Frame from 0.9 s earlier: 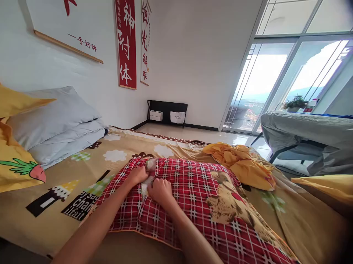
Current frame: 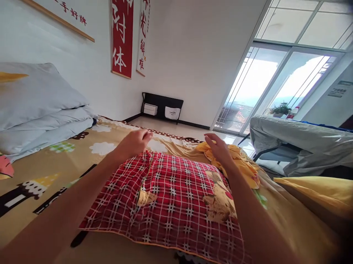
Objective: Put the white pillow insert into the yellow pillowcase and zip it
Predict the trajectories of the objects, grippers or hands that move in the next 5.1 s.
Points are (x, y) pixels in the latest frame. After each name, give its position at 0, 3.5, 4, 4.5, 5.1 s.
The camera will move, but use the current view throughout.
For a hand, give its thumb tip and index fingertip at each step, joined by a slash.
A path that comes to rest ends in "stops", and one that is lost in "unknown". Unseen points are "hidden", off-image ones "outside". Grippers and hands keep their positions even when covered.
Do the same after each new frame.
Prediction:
red plaid pillow: (168, 199) (175, 169) (168, 187) (168, 186) (168, 182)
right hand: (200, 142)/(197, 142) (296, 139)/(287, 152) outside (249, 137)/(251, 144) (193, 169)/(193, 163)

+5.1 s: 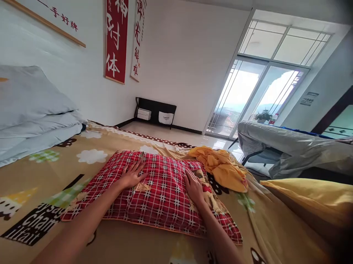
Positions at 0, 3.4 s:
red plaid pillow: (160, 191) (143, 211)
left hand: (148, 173)/(145, 162) (165, 155)/(163, 152)
right hand: (186, 176)/(186, 169) (174, 158)/(175, 157)

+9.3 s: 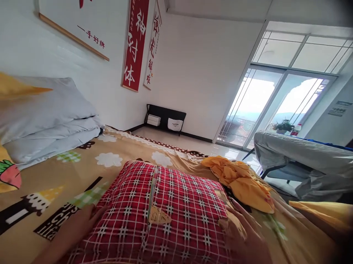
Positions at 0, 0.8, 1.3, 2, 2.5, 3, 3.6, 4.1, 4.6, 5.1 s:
red plaid pillow: (168, 216) (168, 210) (166, 207) (171, 202) (169, 203) (169, 202) (173, 211) (184, 204) stops
left hand: (104, 206)/(96, 217) (86, 218)/(96, 212) (129, 224)/(130, 197) (88, 259)/(97, 229) (127, 182)/(128, 172) (125, 191)/(127, 181) (120, 190)/(125, 182) (140, 209)/(140, 214) (145, 239)/(139, 241) (145, 235)/(141, 236)
right hand: (214, 214)/(208, 200) (117, 189)/(121, 182) (120, 181)/(120, 175) (121, 181)/(125, 173) (127, 174)/(127, 174) unknown

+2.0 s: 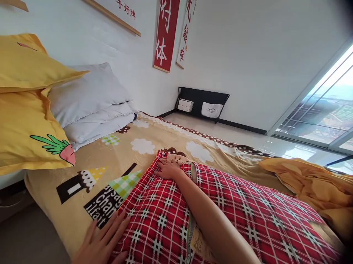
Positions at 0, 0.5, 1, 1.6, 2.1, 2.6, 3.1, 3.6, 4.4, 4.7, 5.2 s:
red plaid pillow: (218, 216) (216, 217) (216, 215) (228, 239) (260, 248) (253, 243) (247, 239) (250, 242) (248, 244) (243, 240) (243, 239)
left hand: (124, 253)/(132, 222) (160, 176)/(161, 164) (158, 185)/(160, 174) (154, 185)/(158, 175) (184, 235)/(182, 237) outside (188, 262)/(181, 257) (183, 262)/(182, 257) outside/(180, 259) outside/(170, 263) (183, 262)/(176, 257)
right hand: (154, 172)/(157, 162) (160, 165)/(159, 164) unknown

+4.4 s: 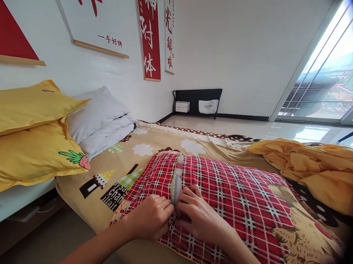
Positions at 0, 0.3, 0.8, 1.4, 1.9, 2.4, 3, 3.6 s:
left hand: (168, 221)/(167, 218) (166, 223)/(162, 224) (171, 223)/(168, 222) (170, 223)/(165, 222) (172, 222)/(168, 220) (173, 221)/(172, 224) (172, 234)/(174, 234) (175, 221)/(174, 222)
right hand: (177, 221)/(182, 218) (174, 216)/(179, 215) (178, 216)/(181, 218) (177, 215)/(180, 216) (179, 212)/(182, 219) (178, 213)/(181, 219) (179, 211)/(180, 217) (179, 206)/(182, 215)

